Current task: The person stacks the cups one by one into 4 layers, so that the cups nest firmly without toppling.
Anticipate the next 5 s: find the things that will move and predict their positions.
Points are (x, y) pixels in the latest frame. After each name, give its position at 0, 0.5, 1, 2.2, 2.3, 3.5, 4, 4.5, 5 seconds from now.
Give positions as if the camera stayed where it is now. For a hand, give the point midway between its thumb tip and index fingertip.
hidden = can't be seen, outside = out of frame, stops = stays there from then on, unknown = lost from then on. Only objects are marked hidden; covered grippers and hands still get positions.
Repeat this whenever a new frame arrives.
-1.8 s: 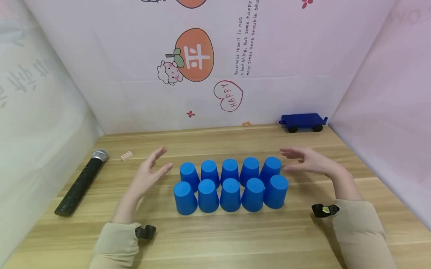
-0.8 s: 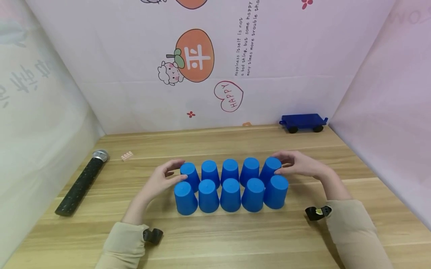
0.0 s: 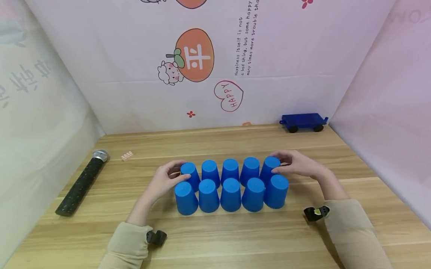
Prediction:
blue plastic cup: (271, 168) (271, 166) (267, 154) (237, 153) stops
blue plastic cup: (190, 175) (190, 175) (190, 175) (190, 175) (190, 175) (190, 175) (190, 175) (186, 170) (189, 161)
right hand: (275, 165) (277, 158) (272, 145) (241, 147) (240, 147) (263, 148) (264, 159) (259, 163) (255, 165)

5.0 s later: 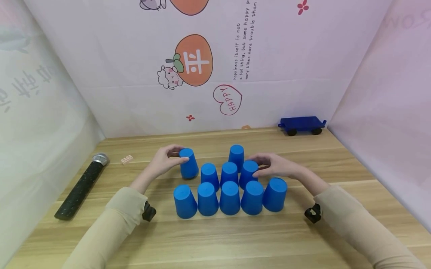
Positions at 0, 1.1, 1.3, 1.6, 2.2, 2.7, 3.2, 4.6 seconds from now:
blue plastic cup: (189, 164) (214, 158) stops
blue plastic cup: (249, 172) (250, 173) (249, 173) (250, 172) (251, 173) (263, 173) (269, 166) (254, 159)
left hand: (191, 153) (218, 151) (220, 152) (220, 152) (210, 155) (209, 169) (212, 170) (213, 170)
right hand: (254, 168) (254, 169) (254, 169) (255, 169) (255, 169) (269, 166) (275, 156) (259, 151)

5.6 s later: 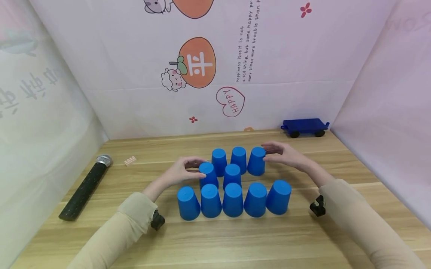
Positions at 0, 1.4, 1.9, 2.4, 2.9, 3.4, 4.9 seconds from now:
blue plastic cup: (208, 174) (200, 165) stops
blue plastic cup: (279, 197) (279, 197) (279, 196) (279, 196) (278, 197) (282, 191) (251, 138)
left hand: (210, 169) (201, 157) (205, 156) (205, 155) (203, 155) (187, 160) (190, 190)
right hand: (267, 151) (292, 184) (286, 190) (285, 189) (284, 189) (290, 180) (257, 127)

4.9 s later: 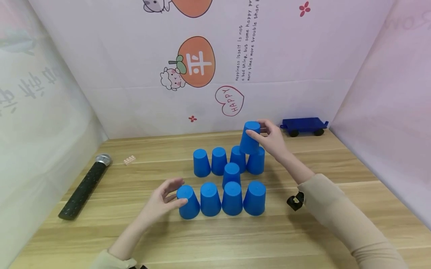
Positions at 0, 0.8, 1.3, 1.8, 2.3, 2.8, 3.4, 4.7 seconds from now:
blue plastic cup: (188, 202) (188, 203) (188, 203) (186, 201) (181, 186) (183, 161) (198, 141) (208, 142)
left hand: (189, 189) (192, 194) (192, 194) (188, 191) (182, 177) (186, 150) (201, 130) (211, 132)
right hand: (256, 126) (254, 130) (254, 130) (260, 131) (277, 144) (272, 176) (260, 188) (260, 191)

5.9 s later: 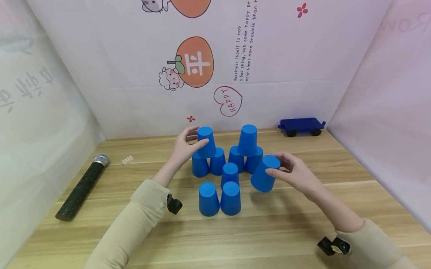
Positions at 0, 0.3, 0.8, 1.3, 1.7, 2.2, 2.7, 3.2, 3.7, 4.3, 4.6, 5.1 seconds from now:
blue plastic cup: (265, 173) (268, 160) (253, 136) (232, 120) (226, 128) (226, 139) stops
blue plastic cup: (209, 200) (209, 200) (209, 200) (209, 200) (209, 199) (209, 199) (209, 199) (208, 199) (203, 195) (192, 172) (188, 153) (191, 126)
left hand: (207, 133) (196, 137) (199, 165) (211, 184) (214, 190) (214, 191) (214, 191) (213, 191) (206, 184) (195, 161) (190, 142) (193, 113)
right hand: (272, 163) (275, 149) (260, 123) (235, 109) (227, 119) (227, 131) (228, 132) (228, 132) (231, 120) (255, 152) (253, 174) (244, 190)

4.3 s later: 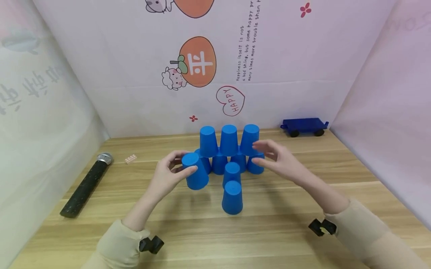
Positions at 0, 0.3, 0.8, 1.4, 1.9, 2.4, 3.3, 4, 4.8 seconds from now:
blue plastic cup: (195, 171) (191, 152) (194, 125) (211, 113) (216, 116) stops
blue plastic cup: (232, 197) (232, 197) (232, 197) (232, 197) (233, 197) (233, 198) (247, 190) (270, 129) (243, 114)
left hand: (197, 160) (193, 141) (196, 112) (214, 100) (221, 103) (222, 104) (205, 123) (223, 167) (236, 169)
right hand: (257, 152) (255, 173) (247, 189) (240, 191) (237, 191) (236, 192) (252, 181) (275, 120) (247, 105)

